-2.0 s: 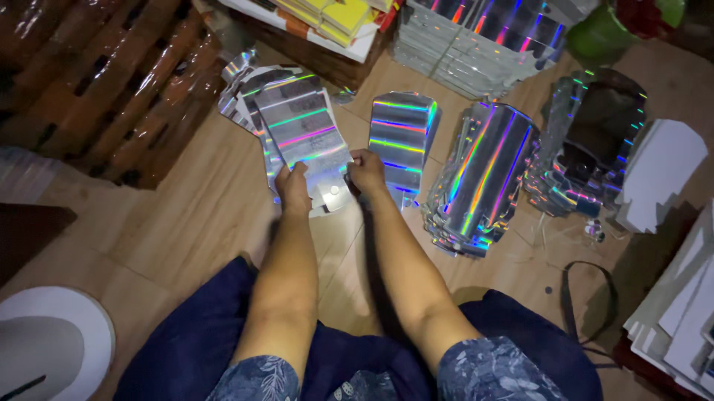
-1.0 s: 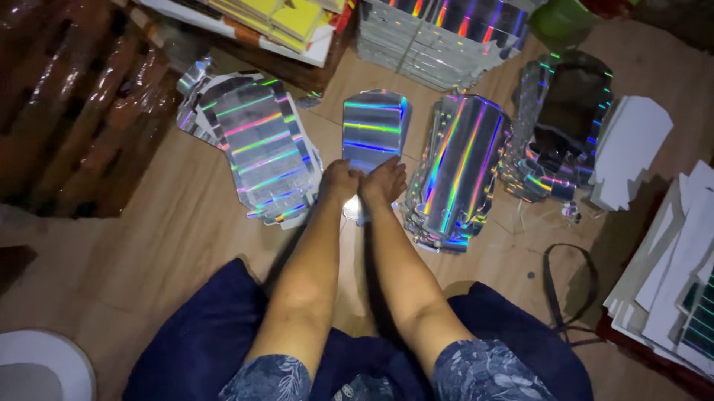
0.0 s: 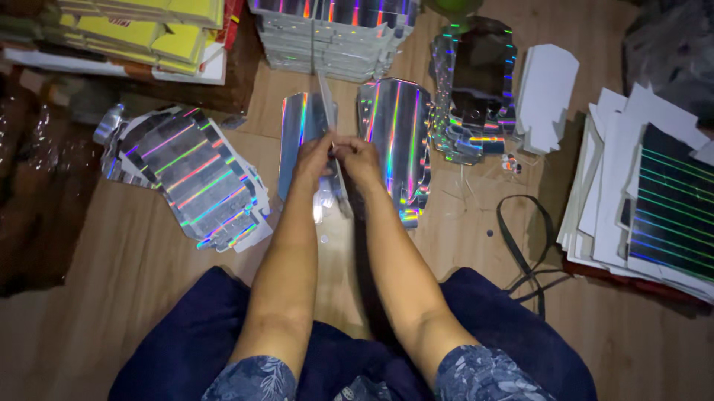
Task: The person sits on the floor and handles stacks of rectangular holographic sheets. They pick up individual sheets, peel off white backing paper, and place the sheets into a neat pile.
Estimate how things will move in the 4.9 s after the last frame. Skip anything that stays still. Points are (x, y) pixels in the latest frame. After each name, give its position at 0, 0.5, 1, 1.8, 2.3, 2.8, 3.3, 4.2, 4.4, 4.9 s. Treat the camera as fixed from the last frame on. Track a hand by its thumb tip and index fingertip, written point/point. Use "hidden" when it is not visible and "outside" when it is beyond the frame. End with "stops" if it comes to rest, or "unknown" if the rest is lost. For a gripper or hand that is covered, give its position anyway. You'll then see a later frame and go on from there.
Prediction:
bunch of white-backed holographic sheets: (334, 145) (334, 140) (332, 141) (334, 141) (326, 142) (330, 139) (331, 139) (310, 139) (304, 152) (292, 180)
holographic sheet with lengthwise streaks: hidden hidden hidden hidden (360, 135) (390, 143) (402, 142) stops
scuffed holographic sheet: hidden hidden hidden hidden hidden hidden (347, 138) (367, 100) (303, 102) (185, 175)
left hand: (329, 133)/(335, 143) (335, 133)/(334, 132) (332, 137)/(330, 135) (341, 139)/(336, 127) (331, 137)/(330, 126) (338, 139)/(336, 128) (330, 140)/(335, 125) (314, 137)/(301, 113) (298, 144)/(286, 127) (244, 190)/(240, 176)
right hand: (337, 148)/(335, 140) (336, 151)/(334, 142) (335, 153)/(335, 149) (343, 153)/(343, 151) (378, 149)/(382, 131) (421, 149)/(426, 142) (362, 150)/(364, 141) (398, 114)/(398, 106) (342, 115)/(339, 107) (244, 170)/(241, 173)

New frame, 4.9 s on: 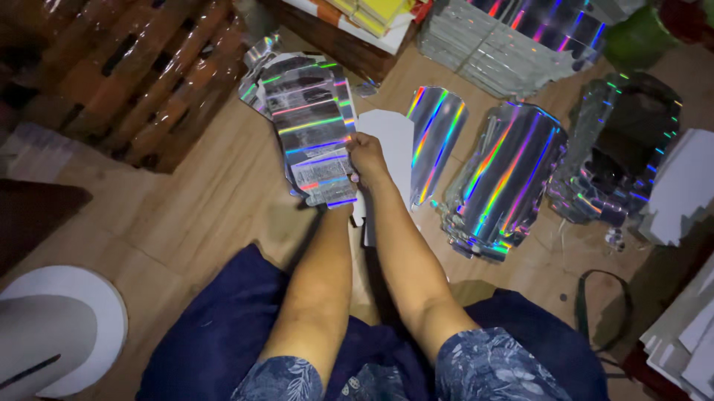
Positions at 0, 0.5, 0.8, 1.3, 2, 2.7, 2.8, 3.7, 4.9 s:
bunch of white-backed holographic sheets: (385, 167) (410, 170) (407, 143) (417, 140) (426, 141) (451, 136) (461, 134) (352, 126) (424, 130)
holographic sheet with crosswise stripes: hidden hidden hidden hidden hidden hidden hidden (319, 124) (304, 130)
left hand: (338, 159)/(338, 145) (383, 172)/(380, 162) (374, 156)/(390, 153) (393, 128)/(415, 132) (421, 138)/(426, 128) (409, 122)/(432, 115) (408, 117)/(433, 113) (350, 130)/(329, 114) (391, 131)/(406, 125)
right hand: (347, 141)/(343, 143) (409, 126)/(433, 115) (432, 141)/(444, 124) (440, 151)/(448, 139) (446, 153)/(442, 146) (490, 168)/(498, 156) (497, 169)/(503, 158) (361, 148)/(360, 140) (463, 139)/(461, 135)

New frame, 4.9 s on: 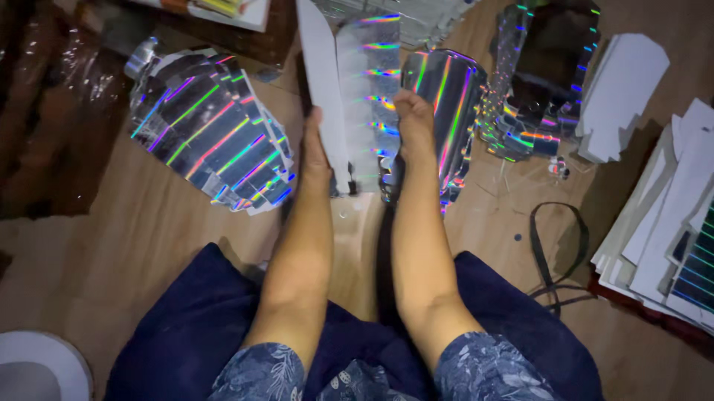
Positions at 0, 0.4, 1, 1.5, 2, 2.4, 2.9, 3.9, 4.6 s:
bunch of white-backed holographic sheets: (351, 102) (376, 104) (342, 123) (305, 122) (324, 122) (315, 131) (376, 106) (415, 99) (412, 105)
holographic sheet with crosswise stripes: hidden hidden (305, 81) (182, 128) (182, 128) hidden hidden hidden hidden
holographic sheet with crosswise stripes: hidden hidden hidden (294, 117) (246, 145) (260, 128) stops
left hand: (315, 111)/(332, 101) (310, 101)/(334, 90) (357, 117)/(309, 90) (336, 134)/(288, 111) (243, 158)/(201, 186) (241, 123)/(200, 131) (388, 128)/(356, 95) (378, 107)/(383, 85) (368, 108)/(375, 84)
right hand: (394, 102)/(392, 99) (423, 110)/(419, 106) (354, 116)/(347, 123) (338, 93)/(321, 102) (328, 108)/(332, 99) (315, 118)/(312, 109) (381, 97)/(376, 96) (445, 108)/(449, 92) (444, 105)/(441, 101)

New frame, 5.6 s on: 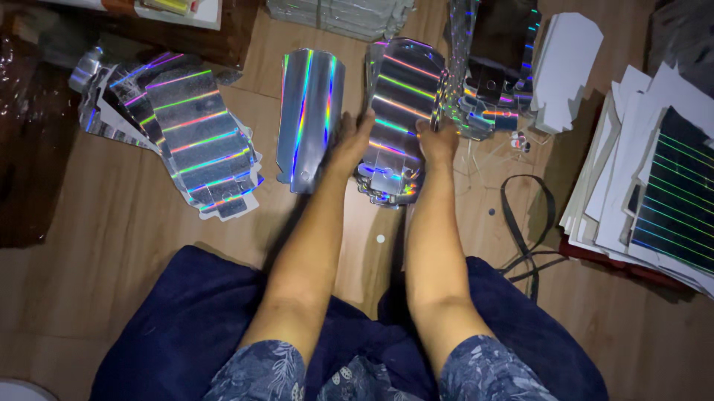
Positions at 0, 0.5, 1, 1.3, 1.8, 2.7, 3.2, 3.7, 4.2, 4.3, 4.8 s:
holographic sheet with lengthwise streaks: (308, 117) (308, 117) (309, 113) (308, 113) (296, 111) (317, 110) (360, 98) (409, 115) stops
left hand: (375, 110)/(354, 108) (306, 133)/(275, 127) (302, 147)/(282, 147) (301, 140)/(285, 146) (306, 106)/(309, 108) (289, 108)/(303, 113) (341, 113)/(337, 113) (338, 132)/(320, 125) (317, 145)/(299, 137) (316, 143)/(298, 137) (314, 106)/(321, 119)
right hand: (416, 124)/(433, 114) (363, 109)/(366, 102) (322, 148)/(348, 142) (324, 141)/(338, 138) (312, 125)/(308, 122) (339, 115)/(338, 108) (382, 115)/(392, 94) (428, 115)/(430, 108) (326, 142)/(339, 133) (330, 138)/(342, 128) (321, 118)/(318, 118)

